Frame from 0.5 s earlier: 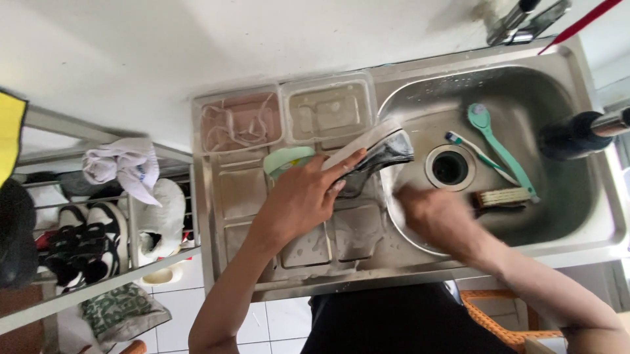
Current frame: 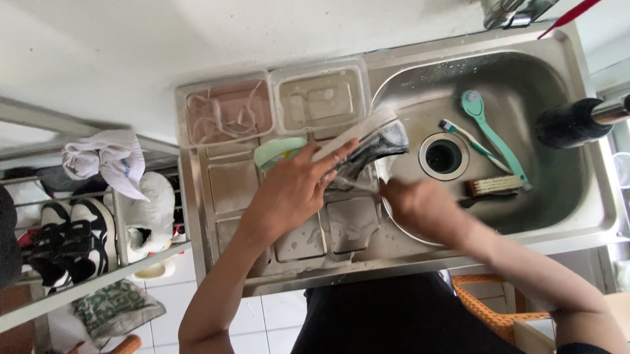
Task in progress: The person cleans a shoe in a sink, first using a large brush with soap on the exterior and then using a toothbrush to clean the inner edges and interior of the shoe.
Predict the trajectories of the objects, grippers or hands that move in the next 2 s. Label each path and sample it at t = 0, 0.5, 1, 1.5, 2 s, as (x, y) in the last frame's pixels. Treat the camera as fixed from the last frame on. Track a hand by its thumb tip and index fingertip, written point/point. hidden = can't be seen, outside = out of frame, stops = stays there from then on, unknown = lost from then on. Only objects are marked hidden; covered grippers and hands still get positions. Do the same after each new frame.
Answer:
thin pale toothbrush: (367, 187) (386, 189) (387, 187) (405, 176) (399, 177)
right hand: (392, 190)/(391, 194) (403, 195)/(398, 191) (400, 197)/(405, 203) (404, 200)/(410, 202) (406, 181)/(411, 186)

